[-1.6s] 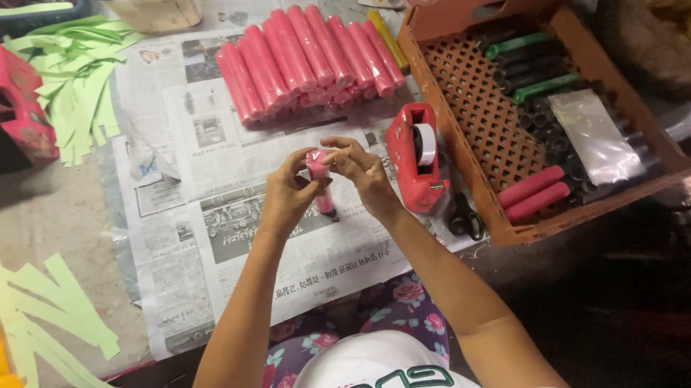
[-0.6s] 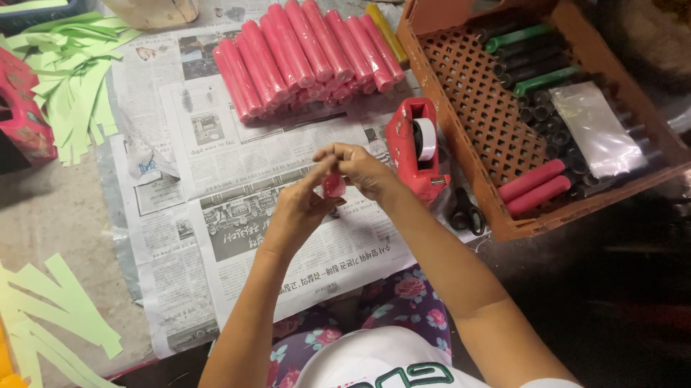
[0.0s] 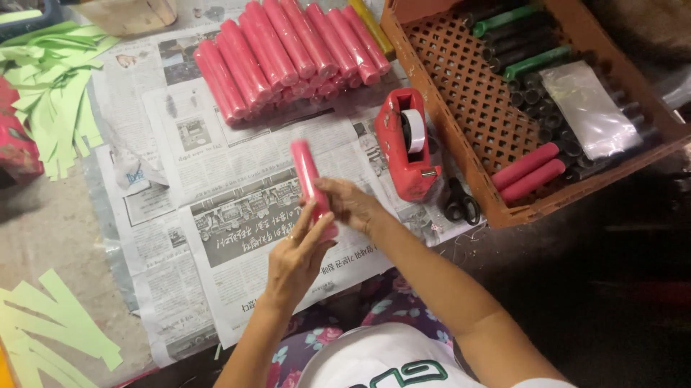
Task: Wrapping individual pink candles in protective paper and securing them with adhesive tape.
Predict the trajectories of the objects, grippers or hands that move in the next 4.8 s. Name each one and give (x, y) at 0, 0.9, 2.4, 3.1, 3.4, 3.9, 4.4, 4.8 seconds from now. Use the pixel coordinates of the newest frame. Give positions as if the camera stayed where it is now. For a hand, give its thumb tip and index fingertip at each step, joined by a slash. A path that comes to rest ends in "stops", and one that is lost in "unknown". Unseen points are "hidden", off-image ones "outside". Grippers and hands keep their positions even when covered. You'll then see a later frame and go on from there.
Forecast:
pink candle: (312, 188) (300, 172) (296, 180) (318, 171) (319, 171) (318, 165) stops
left hand: (330, 240)/(332, 220) (305, 174)/(290, 143) (297, 191)/(289, 162) (325, 175)/(312, 146) (326, 176)/(316, 144) (322, 167)/(312, 135) (309, 158)/(305, 125) (324, 165)/(303, 122)
right hand: (314, 179)/(306, 190) (296, 188)/(302, 172) (306, 193)/(299, 172) (428, 155)/(428, 159) (430, 154)/(431, 159) (401, 212)/(401, 213) (334, 127)/(318, 139) (335, 119)/(318, 136)

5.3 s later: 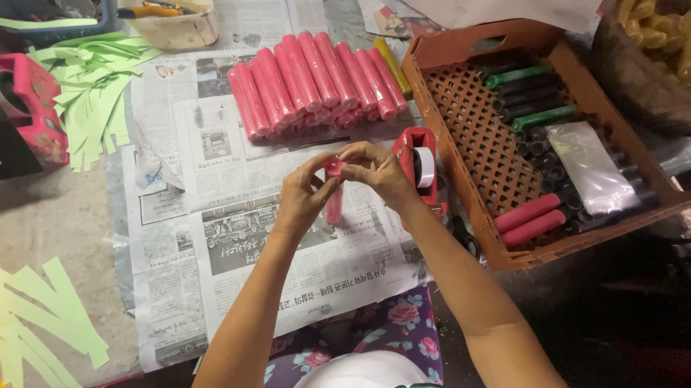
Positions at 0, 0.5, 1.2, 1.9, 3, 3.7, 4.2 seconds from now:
pink candle: (335, 191) (345, 196) (336, 197) (337, 196) (339, 189) (344, 198) (325, 175)
left hand: (342, 179)/(338, 154) (350, 203)/(334, 166) (343, 209)/(335, 183) (351, 198)/(333, 172) (351, 185)/(340, 161) (354, 209)/(332, 158) (336, 197)/(333, 192)
right hand: (336, 168)/(336, 157) (339, 183)/(348, 162) (395, 169)/(397, 156) (448, 219)/(448, 223) (358, 163)/(344, 169) (334, 180)/(326, 174) (358, 208)/(358, 194)

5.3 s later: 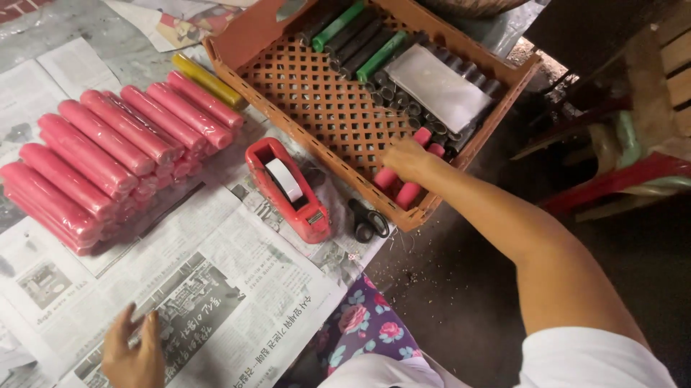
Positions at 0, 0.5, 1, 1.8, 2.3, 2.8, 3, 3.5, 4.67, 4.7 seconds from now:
pink candle: (402, 160) (343, 145) (221, 245) (184, 292) (191, 298) (192, 300) (190, 302) (189, 303) (197, 300) (195, 301)
clear plastic wrapping sheet: hidden hidden hidden hidden hidden hidden hidden (429, 76) (193, 181) (178, 186)
left hand: (153, 316)/(129, 302) (227, 281)/(214, 260) (231, 286)/(212, 264) (197, 306)/(173, 285) (196, 315)/(183, 287) (197, 316)/(182, 288) (196, 314)/(181, 289) (196, 314)/(179, 290) (197, 334)/(172, 314) (194, 337)/(168, 317)
right hand: (407, 168)/(396, 167) (346, 157)/(337, 136) (331, 99)/(334, 88) (443, 97)/(437, 102) (441, 64)/(432, 66) (406, 104)/(407, 109) (444, 111)/(439, 114) (438, 91)/(454, 107) (216, 192)/(219, 201) (204, 204)/(211, 215)

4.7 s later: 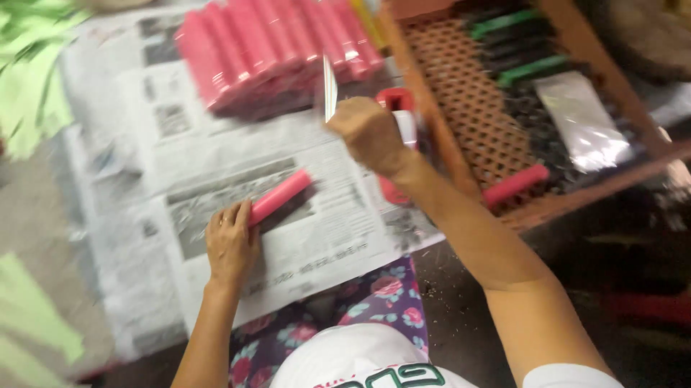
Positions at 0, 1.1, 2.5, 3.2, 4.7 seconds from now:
pink candle: (270, 202) (312, 173) (348, 201) (331, 196) (272, 194)
clear plastic wrapping sheet: (327, 93) (214, 186) (283, 241) (237, 166) (272, 200)
left hand: (257, 230)/(249, 202) (199, 201)/(202, 198) (314, 296)/(290, 250) (252, 182)/(256, 179) (261, 209)/(265, 217)
right hand: (337, 119)/(338, 131) (315, 192)/(318, 173) (353, 224)/(353, 206) (337, 219)/(334, 201) (280, 200)/(273, 188)

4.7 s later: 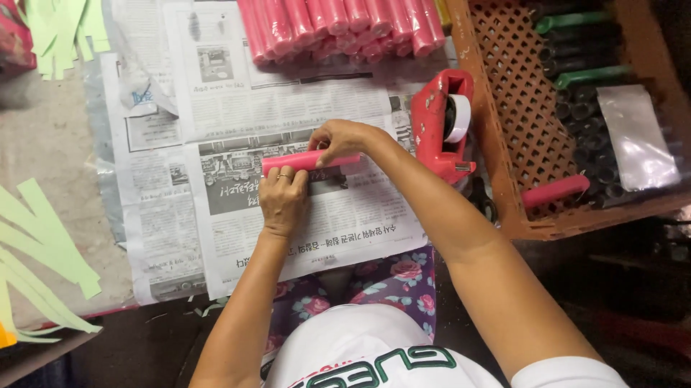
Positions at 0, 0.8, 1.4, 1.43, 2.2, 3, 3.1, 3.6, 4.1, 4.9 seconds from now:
pink candle: (311, 162) (310, 161) (316, 157) (316, 158) (309, 160) (325, 159) (320, 159) (322, 158) (320, 157) (311, 156)
clear plastic wrapping sheet: (310, 168) (310, 164) (316, 157) (316, 158) (309, 160) (325, 159) (320, 159) (322, 158) (320, 157) (311, 156)
left hand: (298, 175)/(301, 184) (301, 170)/(303, 181) (304, 159)/(301, 165) (304, 164)/(300, 160) (290, 171)/(288, 154) (308, 167)/(308, 156) (309, 163)/(308, 155) (309, 163)/(311, 155) (306, 159)/(309, 151) (300, 155)/(306, 151)
right hand: (317, 169)/(310, 156) (316, 167)/(305, 153) (337, 164)/(332, 145) (337, 164)/(332, 145) (337, 165)/(333, 148) (352, 163)/(353, 149) (414, 161)/(412, 161) (467, 162)/(466, 159) (420, 204)/(420, 202) (318, 159)/(327, 140)

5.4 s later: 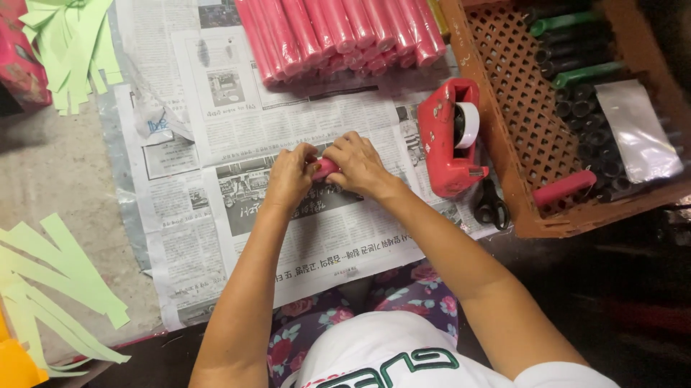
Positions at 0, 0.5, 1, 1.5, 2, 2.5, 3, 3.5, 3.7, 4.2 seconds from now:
pink candle: (324, 168) (318, 173) (321, 177) (340, 173) (335, 179) (342, 171) (346, 170) (343, 171) stops
clear plastic wrapping sheet: (324, 168) (318, 173) (321, 175) (340, 173) (335, 179) (342, 171) (346, 170) (343, 171) stops
left hand: (317, 166)/(314, 154) (314, 158)/(309, 137) (324, 160)/(322, 157) (328, 186)/(330, 147) (322, 190)/(329, 175) (325, 182)/(330, 173) (327, 184)/(333, 172) (326, 185)/(335, 175) (327, 194)/(338, 183) (319, 190)/(329, 175)
right hand: (328, 181)/(326, 158) (332, 176)/(331, 166) (333, 178)/(333, 168) (345, 188)/(344, 148) (343, 185)/(345, 172) (493, 157)/(489, 158) (495, 169)/(495, 167) (388, 185)/(387, 190) (349, 169)/(353, 177) (344, 177)/(353, 178)

